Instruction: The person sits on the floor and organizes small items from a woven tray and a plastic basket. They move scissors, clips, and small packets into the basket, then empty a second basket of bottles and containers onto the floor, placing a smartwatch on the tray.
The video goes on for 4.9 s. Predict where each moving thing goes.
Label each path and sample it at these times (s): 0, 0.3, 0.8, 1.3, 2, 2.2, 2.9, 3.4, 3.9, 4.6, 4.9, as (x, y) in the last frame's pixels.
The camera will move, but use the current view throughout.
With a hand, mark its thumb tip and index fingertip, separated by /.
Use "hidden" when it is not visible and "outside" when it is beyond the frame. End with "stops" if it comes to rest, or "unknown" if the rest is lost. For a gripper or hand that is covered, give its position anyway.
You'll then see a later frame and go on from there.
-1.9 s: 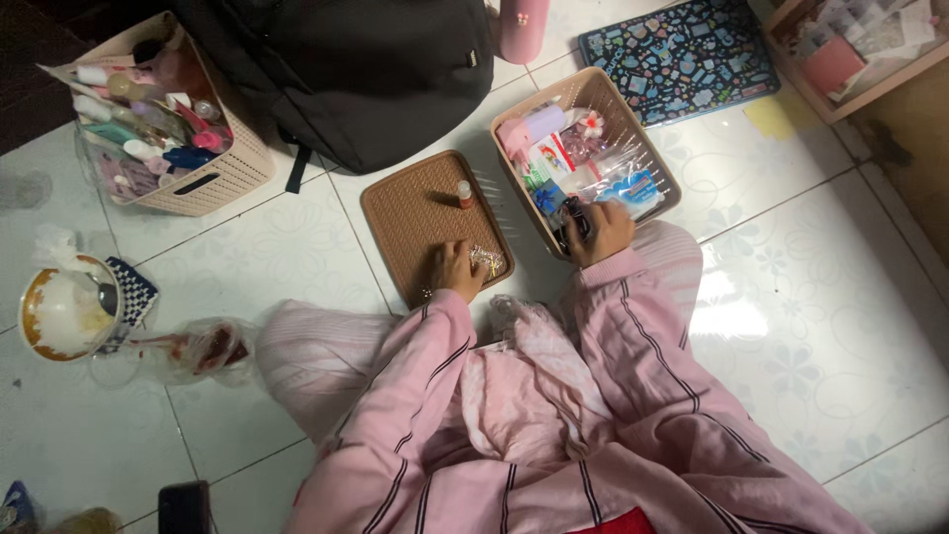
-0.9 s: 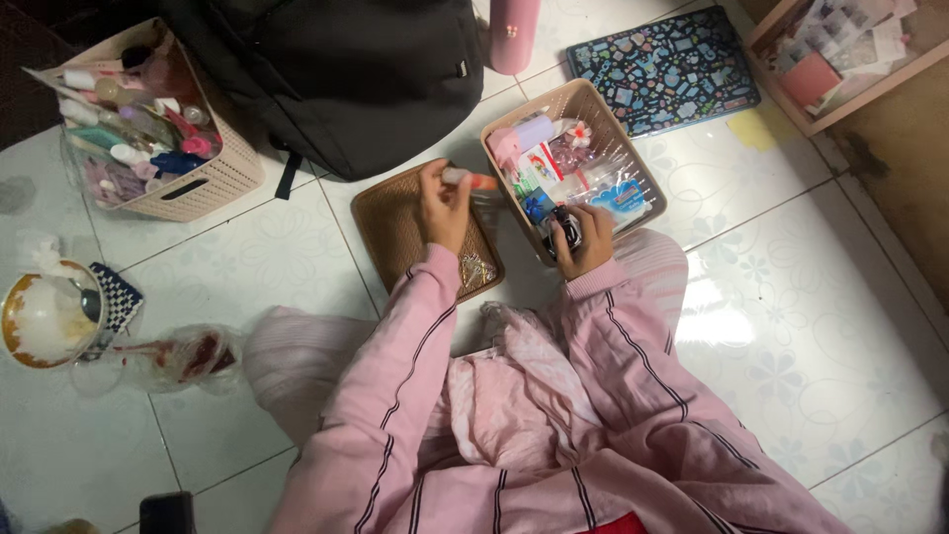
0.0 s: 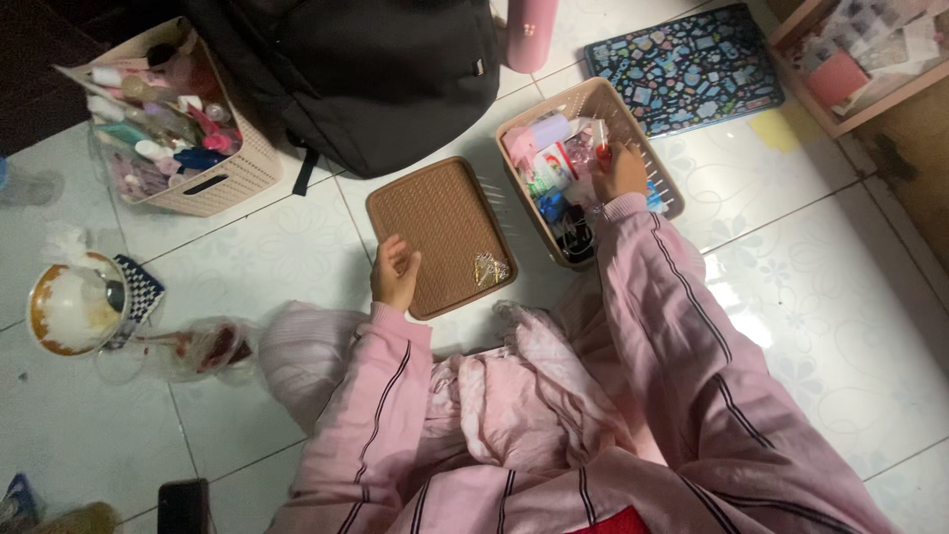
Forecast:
brown woven tray lid: (440, 237) (438, 237) (432, 240) (372, 236) (373, 251) (380, 249) (377, 246) (381, 245) (492, 196) (519, 220) (513, 215)
shallow brown slotted basket: (589, 169) (589, 169) (577, 176) (521, 213) (519, 215) (519, 215) (519, 215) (519, 215) (519, 215) (519, 215) (522, 207)
small orange bottle with white cap: (602, 150) (580, 162) (513, 207) (513, 207) (513, 207) (513, 207) (513, 207) (513, 207) hidden hidden hidden
bunch of metal clips: (489, 268) (489, 268) (489, 268) (489, 268) (435, 285) (433, 288) (546, 252) (543, 260) hidden hidden hidden
left hand: (418, 255)/(398, 236) (409, 282)/(386, 269) (390, 271)/(386, 266) (333, 287)/(325, 275) (332, 299)/(332, 284) (334, 296)/(334, 282) (331, 295)/(330, 283) (336, 293)/(333, 283) (442, 247)/(433, 234) (486, 277)/(454, 243) (446, 248)/(420, 227)
right hand: (598, 164)/(603, 155) (576, 165)/(584, 159) (646, 176)/(645, 171) (588, 220)/(590, 216) (446, 281)/(427, 258) (440, 294)/(432, 273) (563, 239)/(563, 235) (585, 241)/(594, 237) (627, 204)/(613, 204) (596, 234)/(599, 221) (546, 246)/(565, 218)

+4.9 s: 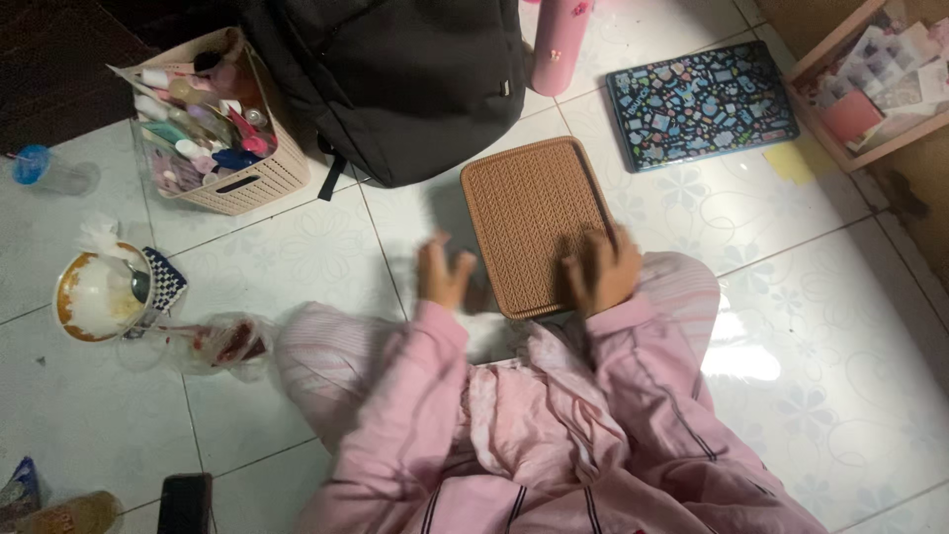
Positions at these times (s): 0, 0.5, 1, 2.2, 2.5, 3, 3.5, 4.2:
brown woven tray lid: (540, 227) (534, 209) (566, 170) (606, 162) (611, 163) stops
shallow brown slotted basket: (547, 221) (554, 208) (561, 194) (596, 177) (600, 178) hidden hidden hidden
tall beige plastic basket: (218, 125) (205, 116) (212, 133) (361, 257) (441, 272) (488, 240) (481, 219) (481, 213)
hot pink spray bottle: hidden hidden hidden (569, 314) (569, 314) (569, 314) (569, 314) (577, 287)
left hand: (469, 257)/(445, 235) (275, 202)/(235, 157) (268, 194)/(260, 184) (455, 275)/(452, 268) (537, 306)/(534, 298) (553, 314)/(548, 315) (558, 283)/(552, 285) (584, 279)/(582, 250)
right hand: (570, 260)/(590, 233) (500, 300)/(495, 255) (529, 262)/(526, 214) (558, 239)/(558, 190) (565, 238)/(563, 193) (575, 253)/(576, 216) (574, 242)/(573, 210) (575, 241)/(580, 209)

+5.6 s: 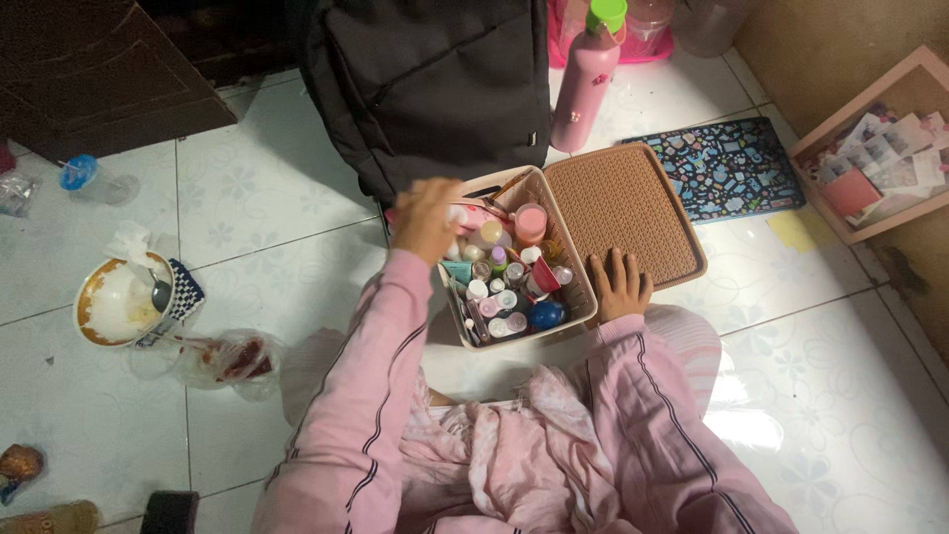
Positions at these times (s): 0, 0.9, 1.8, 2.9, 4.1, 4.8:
clear bottle with cream cap: (491, 233) (366, 208) (366, 237) stops
pink bottle with white cap: (472, 217) (472, 217) (477, 214) (343, 242) (328, 247) (329, 246)
bottle with wide pink cap: (529, 223) (529, 223) (529, 223) (538, 214) (521, 198) (393, 278)
left hand: (455, 223)/(458, 189) (346, 189)/(331, 169) (454, 211)/(441, 187) (325, 212)/(295, 205) (323, 231)/(300, 217) (404, 295)/(394, 247)
right hand: (590, 285)/(595, 254) (575, 281)/(583, 254) (557, 243)/(566, 214) (529, 235)/(535, 199) (523, 216)/(537, 160) (446, 270)/(447, 226)

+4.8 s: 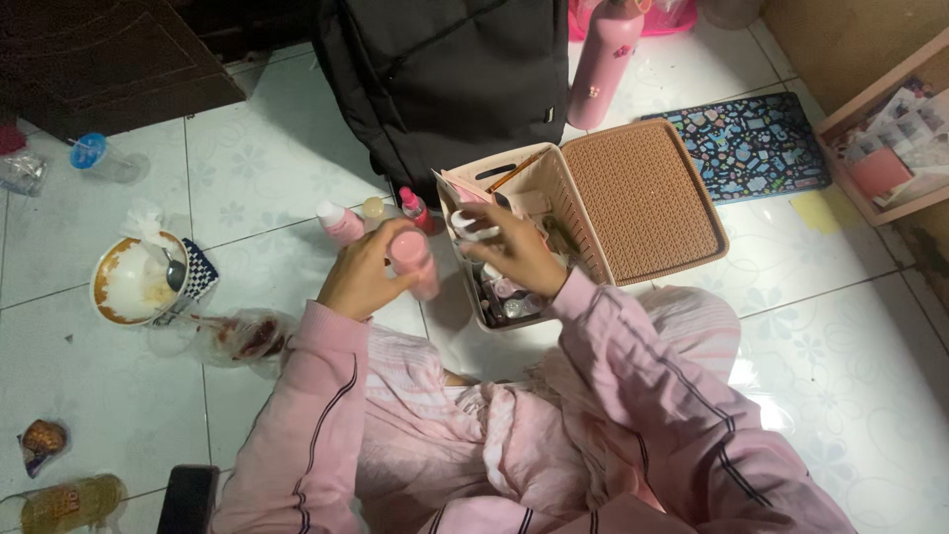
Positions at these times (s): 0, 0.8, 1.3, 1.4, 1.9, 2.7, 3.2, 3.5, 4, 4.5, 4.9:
bottle with wide pink cap: (412, 257) (426, 231) (423, 232) (424, 233) stops
pink smartwatch: (495, 200) (475, 192) (577, 154) (628, 173) (665, 245) (655, 199) (652, 220) stops
teal tube: (475, 250) (475, 250) (475, 250) (475, 250) (475, 250) (444, 204) (389, 243) (392, 239) stops
slim clear bottle: hidden hidden hidden hidden hidden (531, 252) (531, 252) (531, 252) (531, 252) (533, 247) (499, 217)
left hand: (420, 275)/(410, 226) (440, 254)/(417, 215) (434, 258)/(396, 205) (434, 266)/(396, 211) (428, 279)/(404, 221) (413, 212)/(407, 208) (381, 245)/(372, 251) (386, 243)/(377, 246) (389, 246)/(373, 227) (537, 256)/(534, 233) (482, 219)/(470, 199)
right hand: (464, 249)/(464, 205) (476, 206)/(479, 179) (603, 139)/(603, 134) (661, 141)/(652, 135) (669, 195)/(662, 192) (621, 202)/(647, 174) (602, 234)/(603, 222) (599, 237)/(601, 228) (591, 239)/(599, 232) (599, 246)/(601, 232) (601, 247)/(604, 232)

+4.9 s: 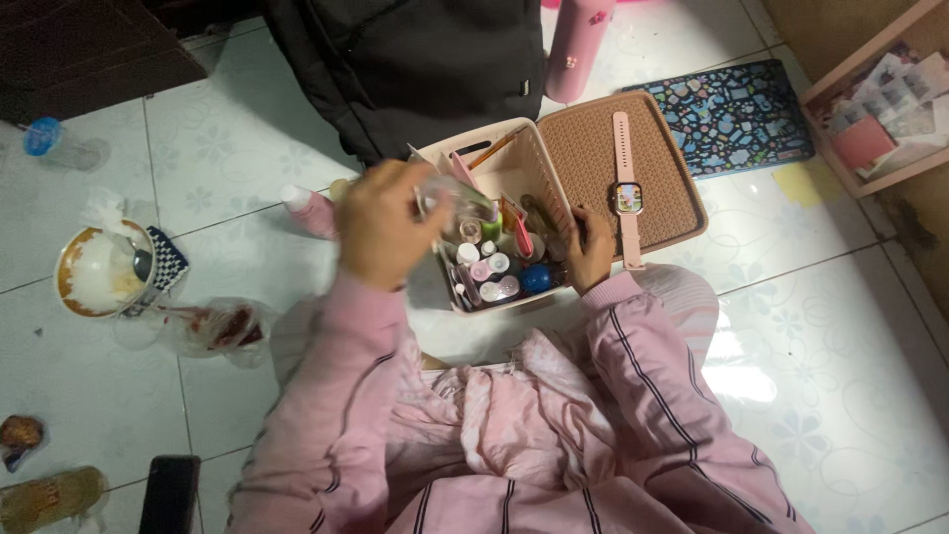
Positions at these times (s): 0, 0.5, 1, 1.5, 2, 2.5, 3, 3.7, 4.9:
slim clear bottle: (457, 199) (339, 248) (337, 242) stops
red tube with white cap: (523, 237) (523, 237) (523, 237) (515, 242) (381, 232) (400, 258) stops
orange tube: hidden (510, 215) (510, 215) (510, 215) (510, 215) (510, 215) (510, 215) (518, 191) hidden
left hand: (442, 201)/(429, 181) (338, 239)/(329, 229) (378, 222)/(363, 205) (491, 241)/(497, 233) (364, 225)/(362, 234) (392, 254)/(389, 255) (419, 229)/(407, 214) (497, 181)/(506, 172) (427, 240)/(419, 225)

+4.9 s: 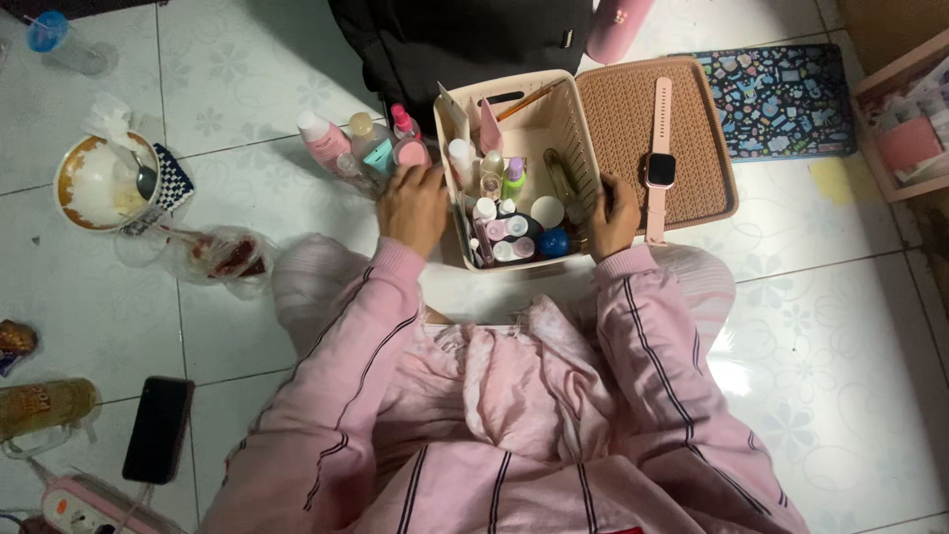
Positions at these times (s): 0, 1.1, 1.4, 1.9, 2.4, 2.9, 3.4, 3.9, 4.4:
green bottle with purple cap: (513, 177) (365, 208) (383, 203) (386, 193) stops
clear bottle with white cap: (461, 159) (461, 159) (461, 159) (468, 158) (392, 119) (331, 199) (336, 195) (336, 195) hidden
small clear-capped cream bottle: (491, 168) (491, 168) (491, 168) (491, 168) (491, 168) (491, 168) (491, 168) (495, 168) (378, 161)
left hand: (448, 194)/(441, 177) (363, 192)/(356, 185) (381, 194)/(374, 187) (480, 159)/(458, 153) (383, 108)/(347, 113) (336, 185)/(308, 185) (436, 161)/(429, 139) (502, 159)/(505, 153) (370, 149)/(366, 132)

